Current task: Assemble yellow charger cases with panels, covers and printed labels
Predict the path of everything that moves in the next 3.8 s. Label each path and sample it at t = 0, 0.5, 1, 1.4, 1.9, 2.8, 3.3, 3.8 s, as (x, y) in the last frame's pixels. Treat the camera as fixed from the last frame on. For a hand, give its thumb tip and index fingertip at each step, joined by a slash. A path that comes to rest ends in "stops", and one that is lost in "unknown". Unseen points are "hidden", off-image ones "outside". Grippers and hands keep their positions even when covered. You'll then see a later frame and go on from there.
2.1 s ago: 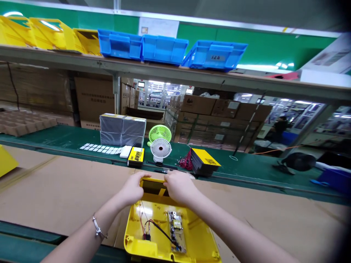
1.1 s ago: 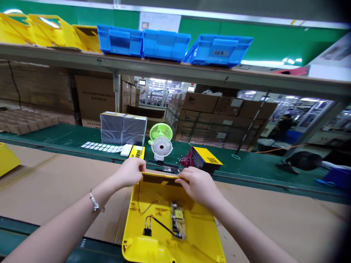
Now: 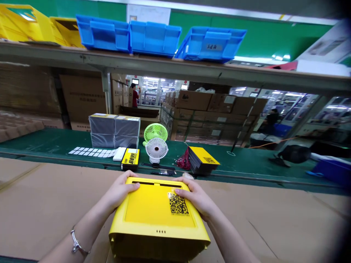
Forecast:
yellow charger case: (159, 219) (159, 213) (159, 213) (158, 216) (177, 229) (144, 228) stops
yellow QR code panel: (159, 203) (159, 200) (160, 201) (157, 200) (176, 205) (144, 218) stops
printed adhesive label: (130, 156) (130, 156) (130, 156) (123, 153) (145, 222) outside (163, 258) (164, 248)
left hand: (142, 183)/(138, 180) (141, 172)/(138, 177) (131, 174)/(131, 163) (114, 158)/(114, 156) (126, 177)/(123, 157) (162, 243)/(189, 245) (149, 230)/(183, 232) (169, 253)/(186, 230)
right hand: (176, 190)/(174, 184) (172, 182)/(172, 185) (173, 180)/(170, 184) (171, 185)/(171, 186) (180, 180)/(177, 181) (185, 217)/(181, 222) (180, 226)/(173, 220) (181, 228)/(178, 219)

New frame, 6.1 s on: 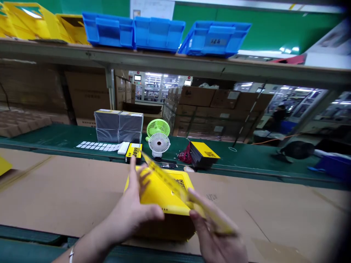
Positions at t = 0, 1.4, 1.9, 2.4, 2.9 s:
printed adhesive label: (184, 194) (164, 186) (166, 187) (165, 188) (162, 186)
left hand: (160, 208)/(138, 158) (160, 209)/(158, 177) (159, 210)/(160, 176) (155, 195)/(152, 170) (150, 195)/(150, 169)
right hand: (193, 212)/(190, 190) (193, 207)/(189, 192) (193, 206)/(189, 187) (176, 172)/(172, 169) (178, 189)/(180, 168)

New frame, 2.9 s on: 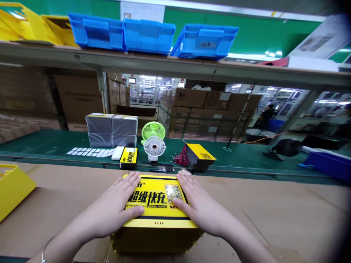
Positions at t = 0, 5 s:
right hand: (173, 199)/(176, 174) (200, 158)/(200, 156)

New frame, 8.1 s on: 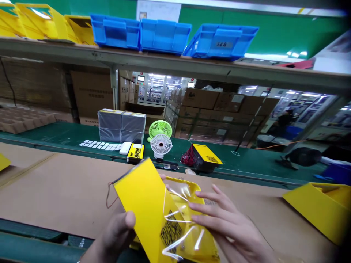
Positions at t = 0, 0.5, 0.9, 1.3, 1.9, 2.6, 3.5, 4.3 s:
yellow charger case: (184, 208) (184, 208) (184, 208) (184, 208) (166, 216) (171, 218) (176, 222) (176, 224)
yellow QR code panel: (151, 208) (112, 181) (133, 182) (174, 174) (166, 167) (167, 173) (161, 183) (177, 187)
left hand: (131, 211)/(161, 188) (92, 172)/(107, 157) (117, 169)/(117, 154) (151, 172)/(145, 160) (147, 167)/(145, 163) (145, 169)/(146, 172) (146, 183)/(156, 177) (149, 179)/(153, 178)

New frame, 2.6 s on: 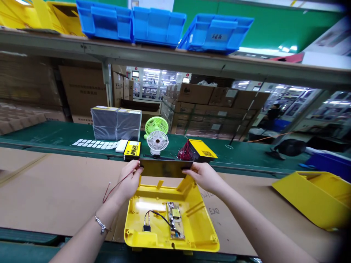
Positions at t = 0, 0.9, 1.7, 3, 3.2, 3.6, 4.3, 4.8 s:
yellow charger case: (169, 213) (173, 218) (174, 220) (177, 218) (178, 218) (179, 222) (171, 199) (171, 196)
yellow QR code panel: (165, 169) (158, 180) (174, 183) (166, 184) (167, 184) stops
left hand: (142, 166)/(143, 169) (144, 180)/(153, 174) (146, 176)/(151, 174) (143, 178)/(147, 177) (142, 178)/(147, 177) (142, 178)/(147, 177) (154, 184)/(154, 166) (153, 167)/(151, 166)
right hand: (185, 170)/(182, 172) (168, 175)/(171, 179) (151, 189)/(151, 193) (187, 181)/(184, 176) (187, 181)/(184, 176) (191, 178)/(188, 179) (191, 180)/(189, 173) (185, 172)/(182, 168)

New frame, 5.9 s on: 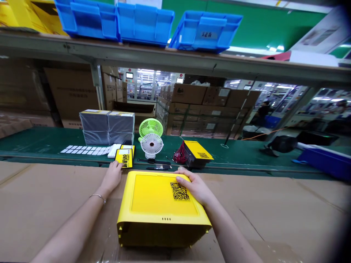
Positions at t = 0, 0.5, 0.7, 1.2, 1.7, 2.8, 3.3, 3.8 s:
yellow charger case: (163, 209) (163, 211) (163, 215) (144, 228) stops
yellow QR code panel: (165, 194) (163, 194) (162, 203) (148, 208) stops
printed adhesive label: (124, 158) (121, 136) (151, 166) outside outside outside outside outside
left hand: (123, 170)/(126, 166) (108, 148)/(103, 144) (120, 163)/(115, 155) (164, 235)/(162, 206) (157, 239)/(202, 256) (161, 256)/(178, 226) (159, 246)/(186, 238) (147, 227)/(194, 250)
right hand: (176, 177)/(174, 175) (176, 179)/(176, 177) (181, 176)/(180, 174) (160, 227)/(158, 230) (183, 213)/(183, 212) (178, 224)/(174, 214) (182, 221)/(185, 223) (190, 231)/(188, 240)

